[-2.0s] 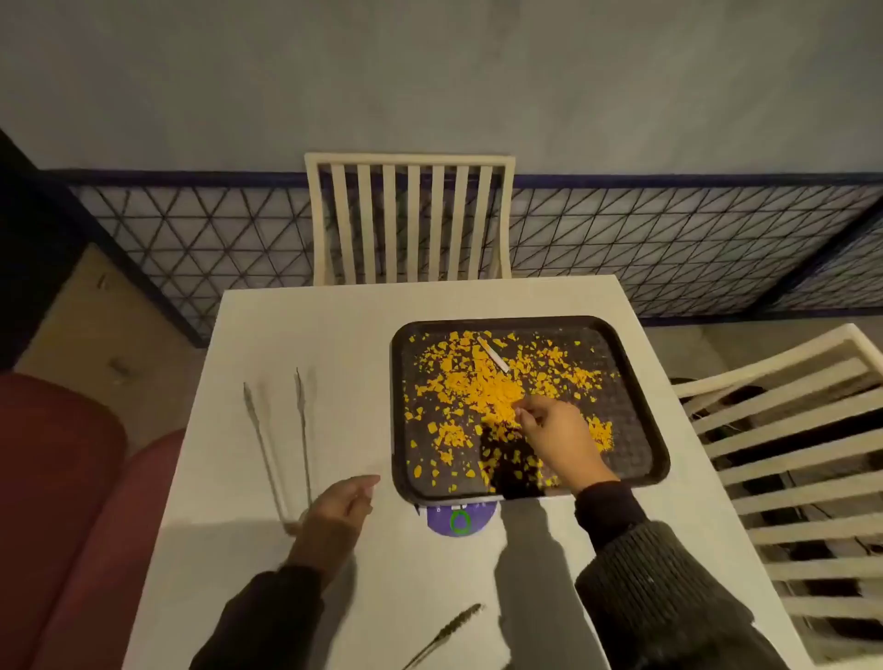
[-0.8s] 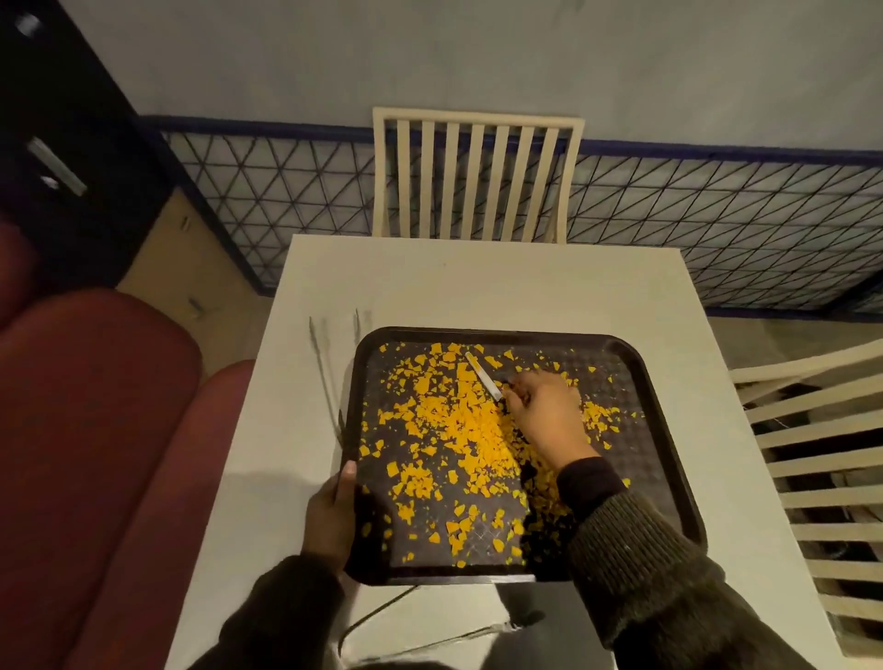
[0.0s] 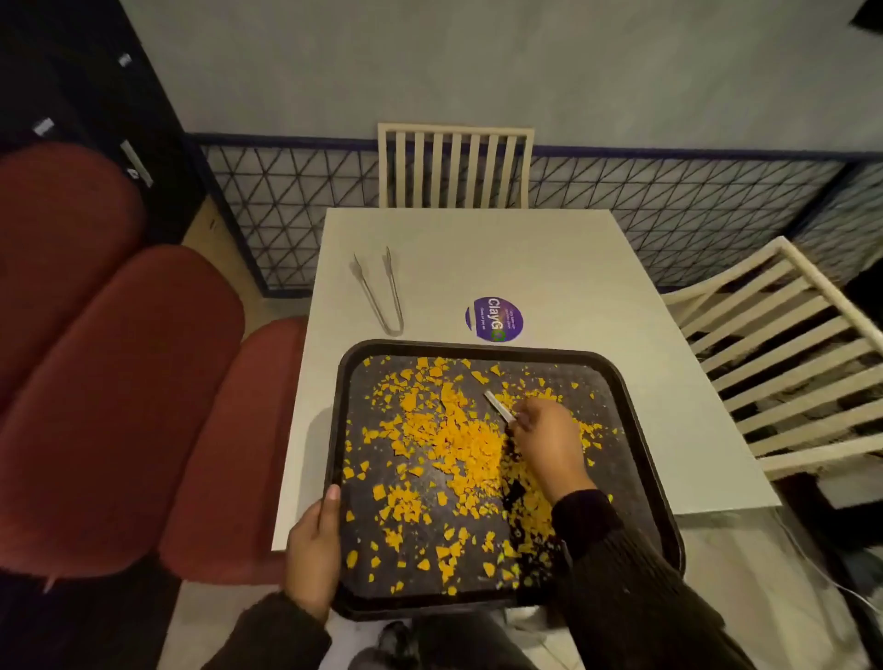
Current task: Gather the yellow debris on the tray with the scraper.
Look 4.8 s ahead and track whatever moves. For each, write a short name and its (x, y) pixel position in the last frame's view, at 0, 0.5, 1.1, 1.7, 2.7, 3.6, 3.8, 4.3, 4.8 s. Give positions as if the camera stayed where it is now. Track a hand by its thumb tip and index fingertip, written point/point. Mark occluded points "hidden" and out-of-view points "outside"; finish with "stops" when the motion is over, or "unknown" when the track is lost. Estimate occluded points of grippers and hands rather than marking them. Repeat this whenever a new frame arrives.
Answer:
dark brown plastic tray: (494, 472) (470, 583) (521, 622) (535, 521) (623, 534) (615, 532) (618, 535) (605, 527) (614, 529)
small white scraper: (501, 409) (504, 647) (580, 591) (579, 549) (625, 537) (668, 593) (653, 602) (654, 566) (606, 586)
yellow debris flakes: (462, 453) (452, 546) (470, 563) (505, 496) (553, 510) (548, 508) (547, 508) (534, 500) (550, 503)
left hand: (335, 484)/(359, 495) (289, 609)/(306, 606) outside/(355, 660) (391, 543)/(398, 548) (473, 598)/(475, 589) (465, 587)/(467, 579) (465, 590)/(467, 577) (451, 579)/(451, 575) (457, 582)/(455, 575)
right hand: (515, 421)/(513, 416) (531, 657)/(522, 659) (601, 611)/(601, 614) (605, 565)/(601, 574) (645, 550)/(645, 554) (680, 583)/(680, 589) (669, 598)/(665, 600) (672, 569)/(663, 560) (628, 580)/(618, 579)

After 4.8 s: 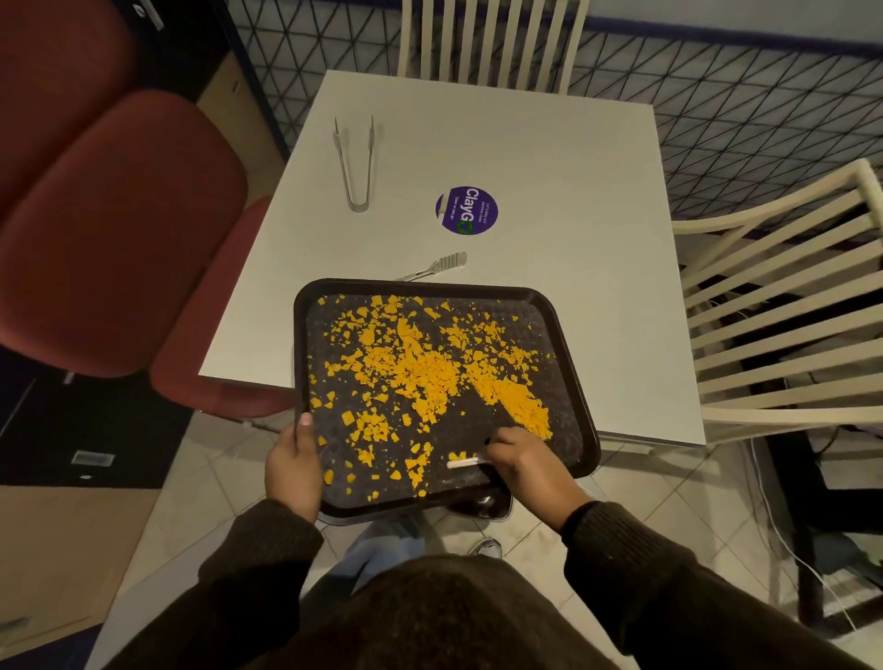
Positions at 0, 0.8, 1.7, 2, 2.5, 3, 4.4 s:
small white scraper: (468, 463) (461, 444) (445, 486) (397, 457) (390, 475) (420, 470) (535, 476)
left hand: (303, 415)/(317, 415) (304, 415)/(323, 414) (295, 417)/(326, 419) (292, 415)/(324, 420) (289, 416)/(324, 419) (289, 419)/(326, 421) (297, 416)/(287, 383)
right hand: (491, 462)/(482, 459) (482, 443)/(474, 440) (465, 485)/(459, 484) (423, 463)/(415, 462) (414, 470)/(409, 472) (444, 467)/(438, 467) (555, 474)/(549, 479)

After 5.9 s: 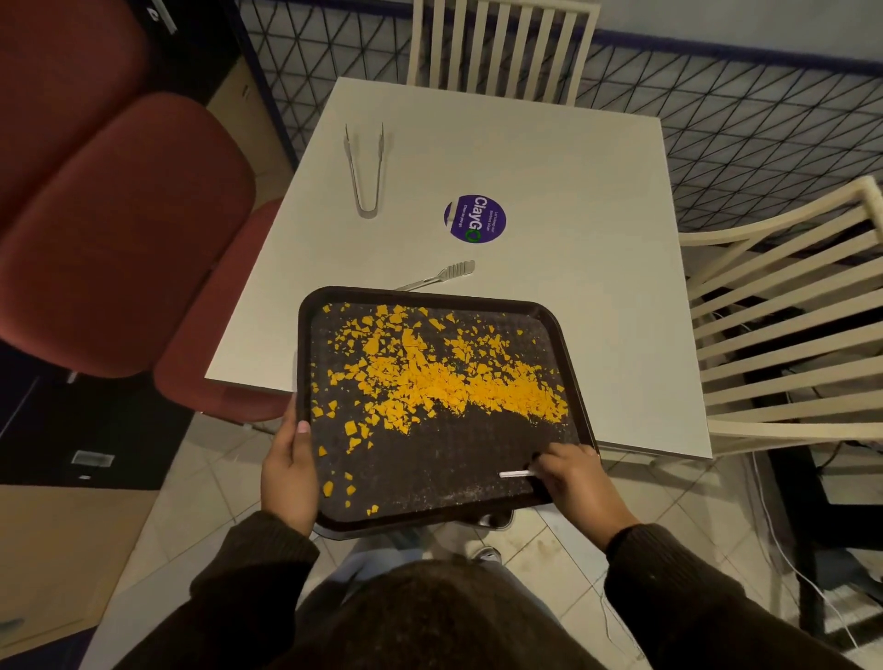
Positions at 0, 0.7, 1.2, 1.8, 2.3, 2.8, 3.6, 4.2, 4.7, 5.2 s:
small white scraper: (517, 474) (432, 501) (362, 475) (348, 437) (368, 444) (418, 457) (472, 402) (520, 435) (525, 425) (537, 490)
left hand: (302, 421)/(299, 389) (294, 428)/(303, 389) (277, 438)/(298, 411) (288, 445)/(320, 432) (291, 435)/(327, 440) (295, 423)/(316, 412) (298, 421)/(308, 405) (299, 416)/(306, 402) stops
right hand: (541, 476)/(535, 478) (456, 496)/(449, 499) (391, 475)/(386, 475) (367, 446)/(361, 442) (391, 452)/(386, 453) (441, 461)/(439, 465) (493, 404)/(485, 412) (537, 438)/(533, 440) (544, 427)/(540, 430) (556, 486)/(551, 492)

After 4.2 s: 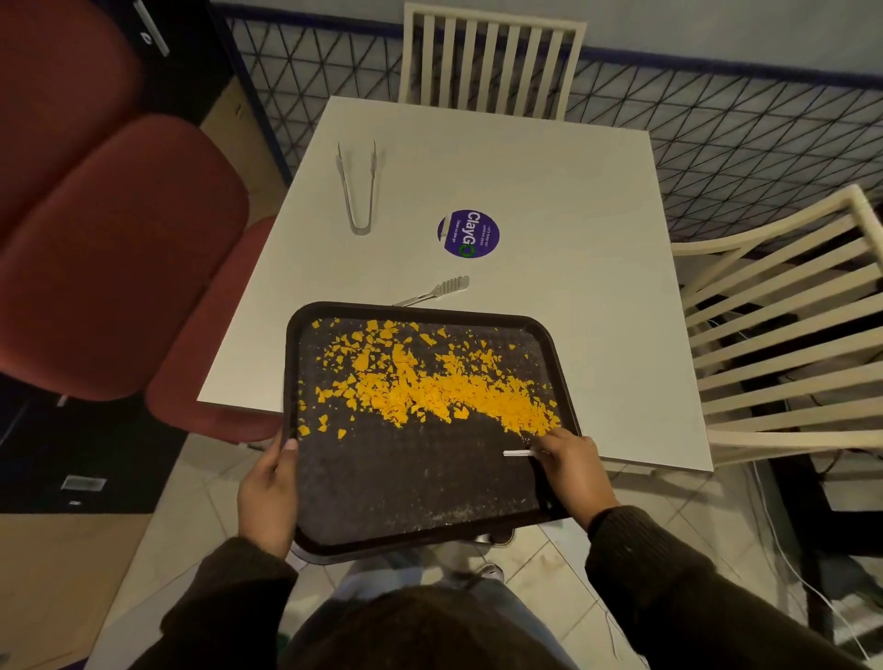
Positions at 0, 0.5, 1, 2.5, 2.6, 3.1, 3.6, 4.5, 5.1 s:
small white scraper: (519, 453) (523, 442) (538, 510) (517, 414) (515, 410) (510, 428) (464, 446) (475, 381) (472, 360)
yellow debris flakes: (428, 387) (427, 386) (425, 388) (417, 382) (418, 380) (419, 381) (420, 386) (416, 383) (409, 387)
left hand: (292, 441)/(300, 425) (289, 437)/(298, 422) (288, 439)/(296, 425) (280, 434)/(297, 426) (280, 434)/(296, 423) (280, 434)/(295, 424) (292, 428)/(307, 419) (289, 429)/(319, 432) (289, 431)/(315, 429)
right hand: (537, 455)/(532, 458) (543, 444)/(539, 448) (557, 505)/(551, 511) (532, 414)/(529, 416) (532, 409)/(528, 411) (527, 432)/(526, 436) (483, 451)/(478, 452) (484, 393)/(483, 399) (480, 374)/(477, 376)

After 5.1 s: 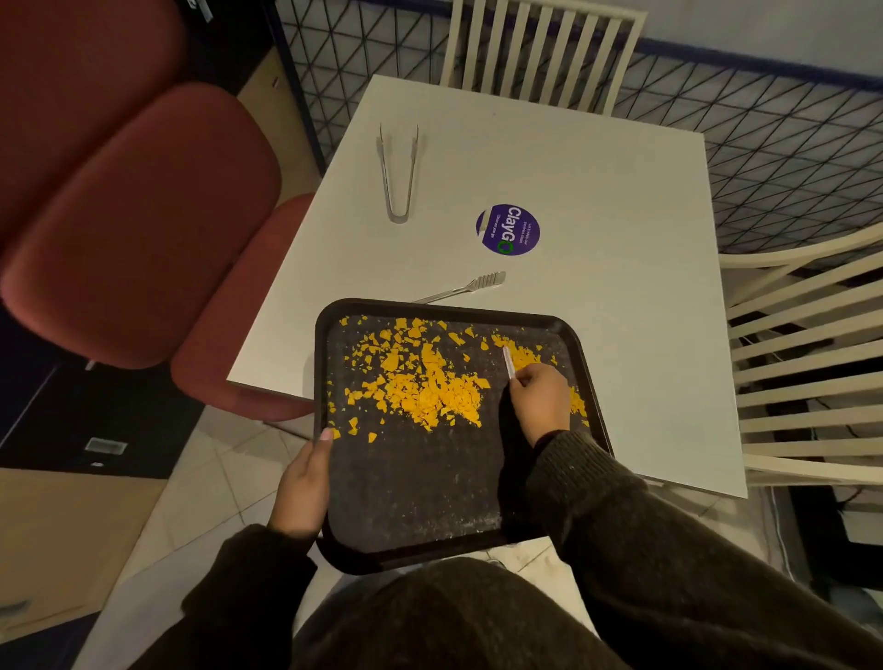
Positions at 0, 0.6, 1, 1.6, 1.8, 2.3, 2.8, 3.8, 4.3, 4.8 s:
small white scraper: (509, 363) (494, 346) (474, 394) (482, 400) (483, 395) (459, 396) (415, 411) (460, 392) (502, 392) (521, 408)
yellow debris flakes: (441, 385) (440, 385) (445, 377) (451, 377) (457, 374) (457, 371) (462, 370) (469, 364) stops
right hand: (517, 379)/(512, 381) (499, 363)/(496, 366) (491, 408)/(488, 405) (494, 406)/(490, 408) (499, 412)/(494, 410) (475, 409)/(471, 411) (433, 425)/(429, 427) (472, 414)/(472, 418) (518, 406)/(515, 412) (543, 415)/(539, 421)

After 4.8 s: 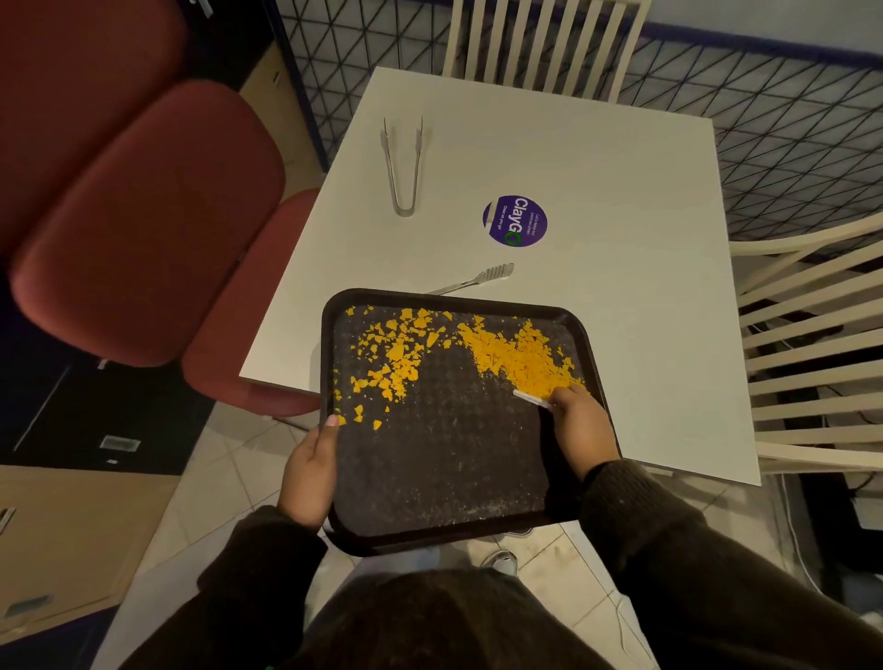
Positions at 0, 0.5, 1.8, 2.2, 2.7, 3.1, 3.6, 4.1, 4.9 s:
small white scraper: (533, 399) (410, 446) (374, 362) (370, 390) (370, 384) (394, 334) (347, 328) (436, 318) (471, 343)
yellow debris flakes: (483, 354) (485, 352) (484, 350) (483, 350) (485, 350) (498, 352) (496, 347) (522, 354) (529, 352)
left hand: (331, 412)/(355, 418) (315, 403)/(354, 416) (307, 404)/(352, 419) (311, 401)/(354, 416) (312, 397)/(350, 415) (308, 398)/(347, 414) (328, 399)/(347, 410) (319, 393)/(344, 403) (319, 390)/(343, 405)
right hand: (554, 406)/(551, 412) (435, 445)/(433, 445) (390, 378)/(388, 377) (395, 407)/(391, 407) (392, 399)/(388, 396) (405, 352)/(403, 351) (356, 343)/(354, 332) (437, 334)/(441, 326) (476, 362)/(473, 354)

